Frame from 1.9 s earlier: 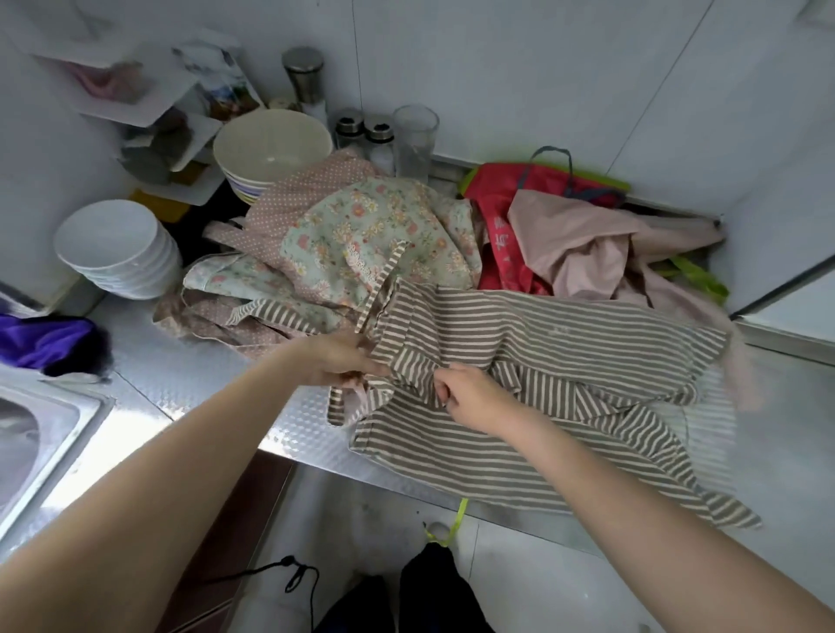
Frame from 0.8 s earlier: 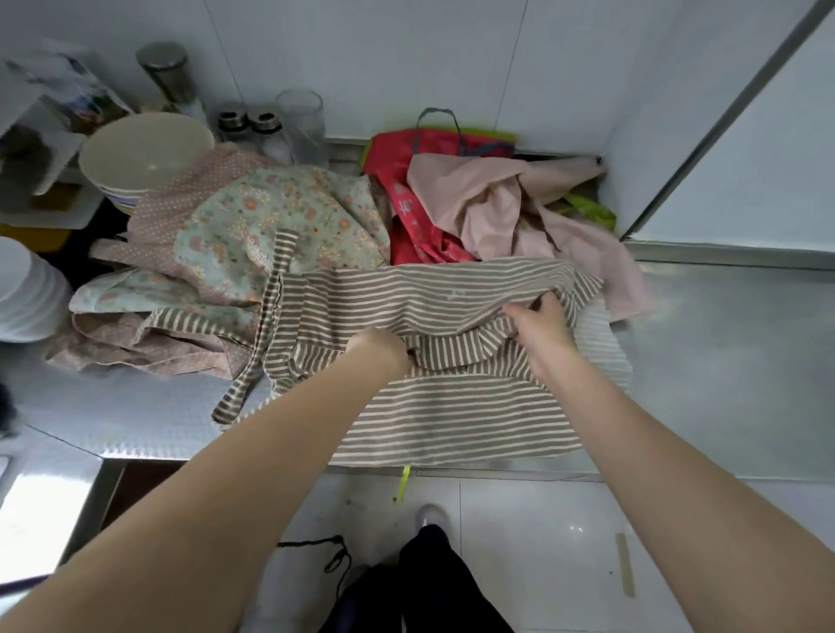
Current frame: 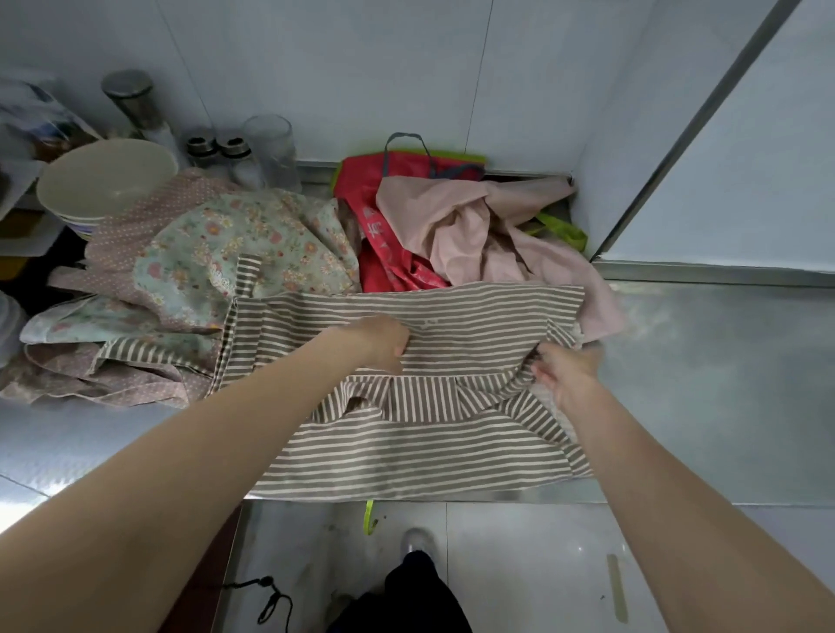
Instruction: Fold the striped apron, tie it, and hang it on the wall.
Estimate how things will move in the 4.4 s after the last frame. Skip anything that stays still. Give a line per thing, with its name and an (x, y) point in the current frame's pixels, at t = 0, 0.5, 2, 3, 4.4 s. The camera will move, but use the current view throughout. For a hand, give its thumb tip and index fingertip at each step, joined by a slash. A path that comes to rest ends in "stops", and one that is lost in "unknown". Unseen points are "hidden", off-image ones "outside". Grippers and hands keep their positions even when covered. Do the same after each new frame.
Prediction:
brown and white striped apron: (411, 392) (414, 384) (425, 424) (417, 412) (438, 317)
left hand: (403, 369)/(397, 352) (389, 370)/(380, 300) (271, 478)/(291, 433) (254, 363)/(243, 378) (372, 196)/(370, 208)
right hand: (535, 350)/(545, 337) (570, 304)/(596, 287) (497, 437)/(481, 437) (270, 406)/(289, 350) (384, 187)/(400, 182)

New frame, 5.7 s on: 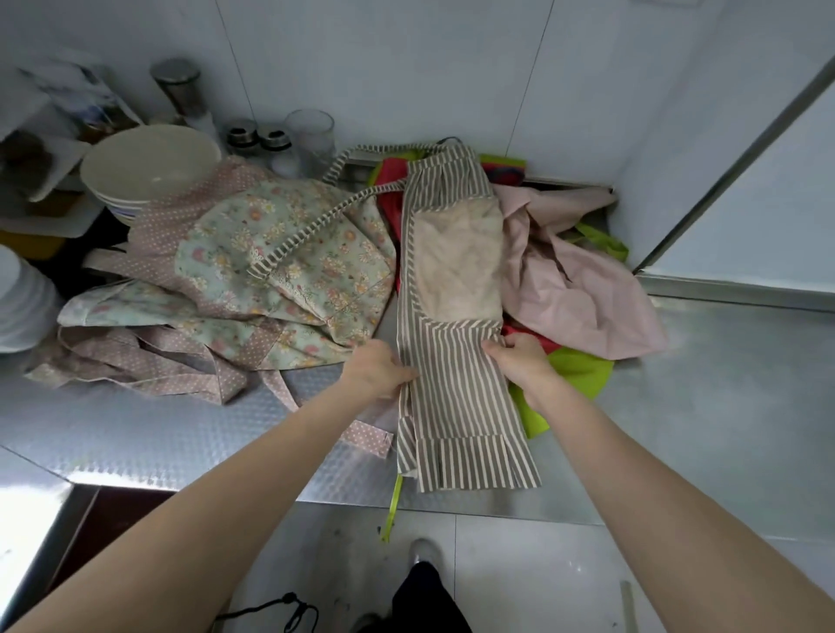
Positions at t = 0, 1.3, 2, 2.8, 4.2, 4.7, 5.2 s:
brown and white striped apron: (457, 320) (446, 331) (443, 333) (443, 314) (443, 299) (445, 280) (433, 373)
left hand: (416, 367)/(397, 379) (399, 352)/(383, 365) (404, 352)/(423, 341) (392, 467)/(389, 440) (396, 414)/(416, 370) (393, 312)/(397, 326) (381, 426)/(379, 449)
right hand: (481, 339)/(485, 348) (486, 346)/(494, 352) (477, 379)/(458, 351) (476, 394)/(488, 432) (478, 419)/(454, 369) (493, 300)/(479, 310) (479, 398)/(499, 433)

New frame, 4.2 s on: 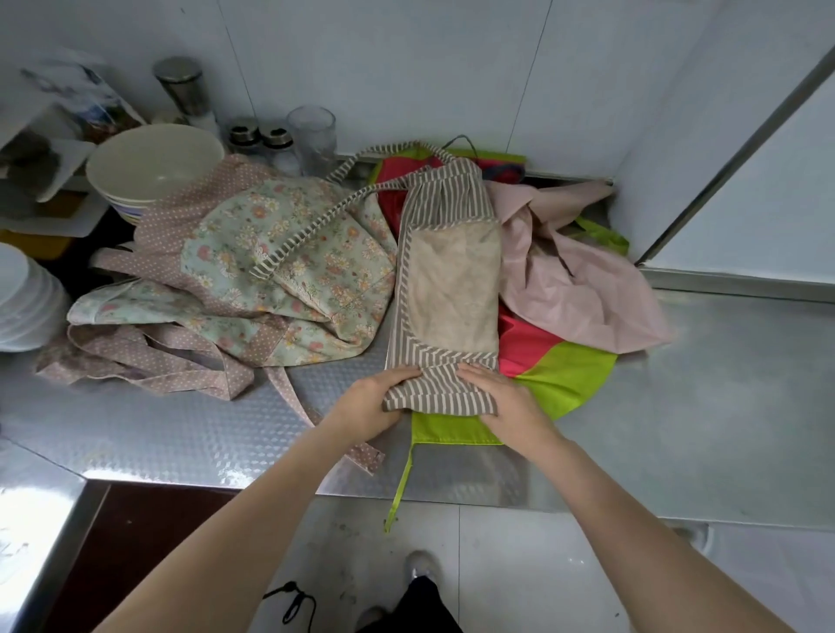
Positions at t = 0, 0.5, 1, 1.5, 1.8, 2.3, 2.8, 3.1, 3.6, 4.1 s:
brown and white striped apron: (446, 294) (450, 274) (438, 366) (438, 367) (442, 365) (442, 362) (439, 345) (441, 329) (432, 326) (435, 367)
left hand: (401, 407)/(420, 364) (398, 307)/(403, 320) (387, 419)/(385, 442) (386, 420)/(380, 444) (430, 427)/(446, 398) (412, 465)/(451, 415) (400, 396)/(385, 406) (393, 352)/(379, 373) (386, 342)/(376, 357) (427, 441)/(453, 370)
right hand: (483, 412)/(458, 363) (497, 293)/(483, 304) (484, 390)/(504, 425) (496, 413)/(497, 422) (506, 423)/(497, 417) (457, 500)/(463, 448) (463, 416)/(468, 387) (467, 355)/(479, 365) (462, 326)/(488, 332) (454, 375)/(476, 344)

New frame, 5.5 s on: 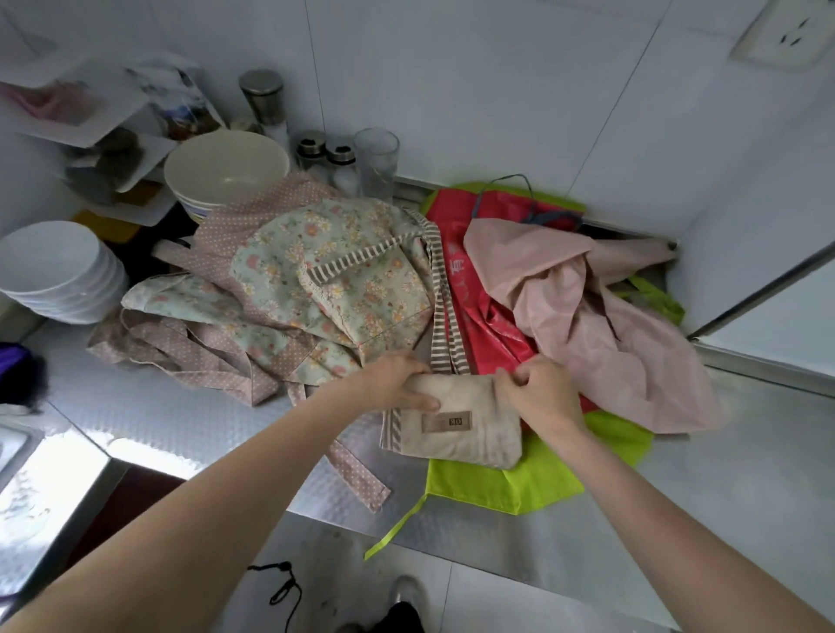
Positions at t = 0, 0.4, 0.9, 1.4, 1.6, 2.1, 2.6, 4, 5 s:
brown and white striped apron: (453, 418) (466, 425) (470, 432) (469, 419) (445, 361) (461, 378) (475, 410) (494, 293) (441, 451)
left hand: (437, 405)/(432, 374) (447, 415)/(434, 392) (452, 430)/(446, 391) (453, 411)/(423, 388) (429, 356)/(423, 350) (435, 376)/(450, 344) (460, 405)/(471, 358) (409, 332)/(465, 267) (438, 432)/(442, 394)
right hand: (500, 365)/(518, 397) (428, 348)/(453, 361) (440, 315)/(443, 321) (506, 240)/(499, 252) (540, 300)/(543, 327) (506, 418)/(499, 413) (469, 314)/(491, 349) (600, 279)/(587, 272) (454, 354)/(439, 354)

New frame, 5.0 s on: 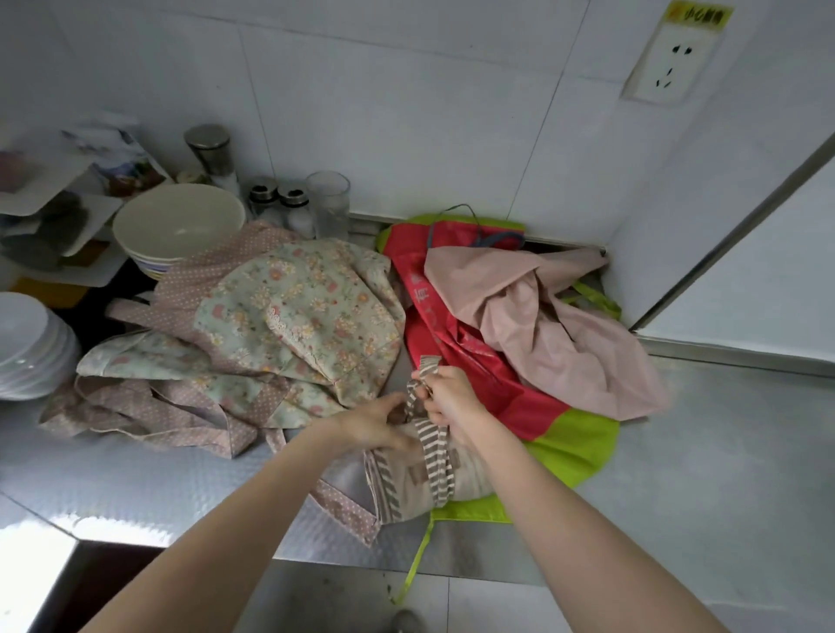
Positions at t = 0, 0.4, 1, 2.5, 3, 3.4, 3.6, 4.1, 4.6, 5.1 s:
brown and white striped apron: (428, 470) (442, 466) (436, 472) (443, 475) (460, 470) (471, 449) (438, 464) (438, 469) (448, 474) (436, 481)
left hand: (423, 452)/(421, 415) (420, 387)/(425, 402) (427, 404)/(427, 395) (429, 376)/(434, 398) (415, 391)/(419, 403) (420, 352)/(423, 381) (407, 363)/(415, 388) (434, 416)/(436, 393) (445, 414)/(439, 413) (423, 400)/(428, 400)
right hand: (428, 375)/(414, 377) (429, 384)/(422, 386) (433, 360)/(422, 373) (426, 425)/(438, 421) (434, 374)/(440, 376) (454, 340)/(468, 349) (443, 357)/(452, 362) (438, 376)/(426, 378) (447, 400)/(436, 385) (446, 429)/(438, 415)

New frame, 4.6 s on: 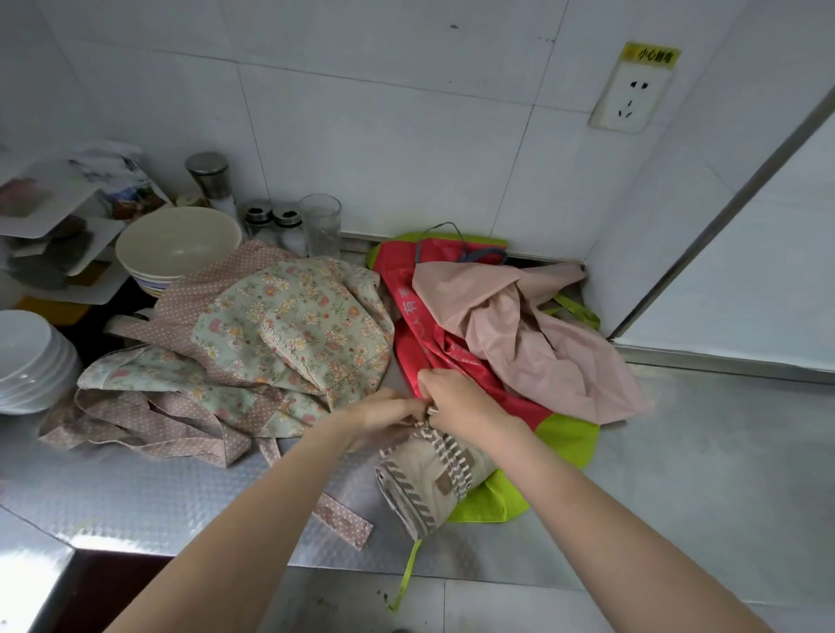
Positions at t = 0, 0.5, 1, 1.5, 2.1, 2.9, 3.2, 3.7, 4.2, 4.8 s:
brown and white striped apron: (433, 476) (423, 484) (423, 473) (439, 453) (453, 487) (495, 418) (553, 393) outside outside hidden
left hand: (430, 419)/(424, 418) (410, 408)/(414, 406) (413, 401)/(412, 405) (426, 414)/(422, 400) (445, 429)/(457, 423) (486, 344)/(508, 325) (548, 304)/(547, 291) outside outside unknown
right hand: (432, 406)/(421, 392) (432, 433)/(424, 421) (426, 445)/(434, 425) (438, 416)/(434, 410) (454, 431)/(472, 440) (529, 380)/(546, 396) (573, 318)/(578, 324) outside unknown

